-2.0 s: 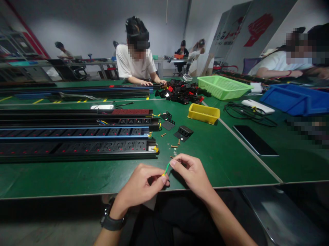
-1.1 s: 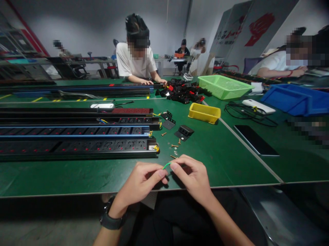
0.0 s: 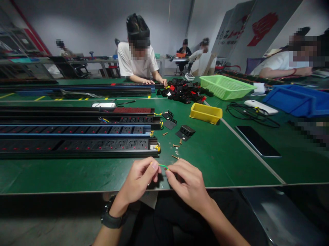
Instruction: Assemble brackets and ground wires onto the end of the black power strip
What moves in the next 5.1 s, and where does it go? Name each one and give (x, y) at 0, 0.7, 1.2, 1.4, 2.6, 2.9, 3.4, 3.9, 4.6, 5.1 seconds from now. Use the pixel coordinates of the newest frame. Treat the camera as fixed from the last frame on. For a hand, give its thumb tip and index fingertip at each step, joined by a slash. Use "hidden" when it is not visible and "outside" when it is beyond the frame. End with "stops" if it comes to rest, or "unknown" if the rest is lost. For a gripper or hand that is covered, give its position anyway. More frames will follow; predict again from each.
brass screw: (175, 157) (175, 157) (169, 159) (169, 159) (167, 157) (167, 158) (169, 160) (172, 156) stops
left hand: (159, 162)/(159, 176) (158, 160)/(155, 174) (157, 159)/(153, 174) (156, 159)/(154, 175) (158, 159)/(154, 177) (155, 157)/(154, 172) stops
right hand: (168, 172)/(164, 176) (171, 166)/(166, 168) (172, 159)/(171, 160) (169, 157)/(167, 158) (169, 158)/(167, 161) (170, 159)/(168, 162) (172, 160)/(170, 163) (174, 154)/(172, 157) (172, 156)/(171, 158) (171, 157)/(170, 159)

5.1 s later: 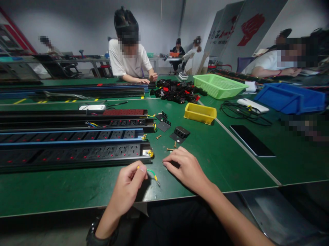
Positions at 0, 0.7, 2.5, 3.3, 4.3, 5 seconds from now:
short yellow-green ground wire: (150, 172) (150, 171) (152, 178) (151, 172) stops
left hand: (147, 164)/(144, 181) (147, 165)/(145, 181) (148, 170)/(146, 190) (147, 166)/(146, 182) stops
right hand: (165, 163)/(164, 165) (169, 160)/(166, 163) (168, 162)/(164, 165) (167, 164)/(164, 165) (168, 167)/(164, 168) (173, 167)/(172, 170)

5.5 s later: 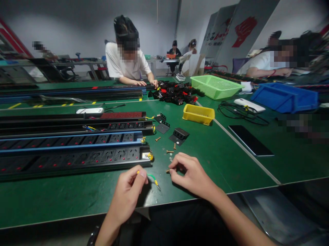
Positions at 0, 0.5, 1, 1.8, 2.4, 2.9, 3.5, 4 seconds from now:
short yellow-green ground wire: (150, 176) (151, 176) (153, 168) (155, 172) (152, 173) (153, 173) (155, 178) (157, 182)
brass screw: (168, 171) (168, 170) (169, 164) (168, 165) (163, 169) (163, 169) (164, 169) (167, 173)
left hand: (147, 169)/(146, 186) (146, 169)/(145, 186) (151, 170)/(152, 179) (155, 173)/(156, 178) (149, 172)/(151, 176) (148, 172)/(150, 174) (153, 175)/(147, 185) (155, 178)/(150, 185)
right hand: (174, 171)/(173, 172) (173, 170)/(171, 171) (172, 163)/(168, 163) (172, 164)/(168, 164) (167, 170)/(162, 169) (163, 175)/(156, 171) (163, 179)/(162, 170) (160, 186)/(156, 168)

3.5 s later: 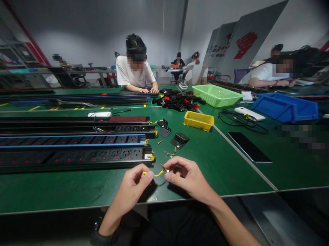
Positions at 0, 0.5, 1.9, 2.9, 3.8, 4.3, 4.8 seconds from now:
left hand: (154, 172)/(149, 182) (155, 175)/(151, 183) (149, 167)/(146, 180) (160, 179)/(156, 190) (162, 179)/(160, 190) (158, 177)/(157, 190) (160, 177)/(158, 189)
right hand: (163, 176)/(162, 169) (160, 182)/(157, 167) (159, 179)/(156, 176) (164, 173)/(160, 174) (162, 175)/(165, 180) (160, 175)/(168, 185) (164, 170)/(159, 169)

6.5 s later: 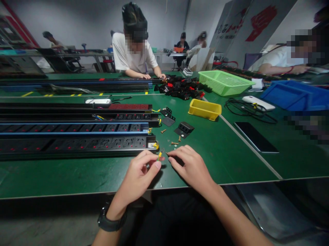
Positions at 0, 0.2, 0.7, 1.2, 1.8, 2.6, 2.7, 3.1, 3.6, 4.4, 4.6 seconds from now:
short yellow-green ground wire: (159, 159) (157, 158) (158, 161) (159, 162) (161, 163) (162, 157) (160, 159) (162, 167) (171, 169) (164, 165) (164, 165)
left hand: (161, 162)/(164, 162) (161, 163)/(163, 161) (161, 163)/(157, 151) (160, 160)/(155, 162) (155, 157)/(153, 168) (162, 162)/(158, 168) (163, 163)/(160, 170) (163, 171)/(160, 180) (172, 181)/(165, 184) (160, 167)/(154, 180) (160, 167)/(155, 179)
right hand: (171, 158)/(167, 157) (171, 157)/(168, 157) (171, 157)/(168, 156) (164, 168)/(165, 169) (167, 167)/(167, 170) (167, 164)/(167, 167) (164, 166)/(165, 169) (165, 168)/(164, 162) (176, 155)/(181, 166) (176, 163)/(179, 170) (176, 163)/(179, 170)

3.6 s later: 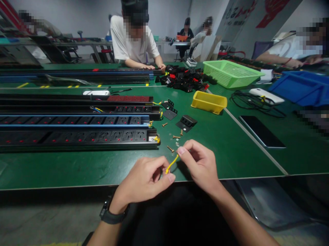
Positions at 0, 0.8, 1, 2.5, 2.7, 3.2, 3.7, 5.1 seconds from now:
short yellow-green ground wire: (172, 163) (165, 159) (165, 159) (168, 158) (168, 157) (167, 158) (165, 157) (169, 160)
left hand: (173, 176)/(166, 178) (161, 161)/(155, 175) (161, 161)/(156, 174) (162, 163)/(164, 170) (161, 162)/(163, 171) (158, 159)/(159, 173) (157, 159)/(158, 170) (159, 164)/(159, 179)
right hand: (178, 149)/(182, 160) (178, 157)/(181, 165) (177, 158)/(180, 165) (180, 153)/(185, 163) (179, 153)/(186, 164) (177, 152)/(184, 164) (174, 151)/(172, 167) (183, 158)/(178, 168)

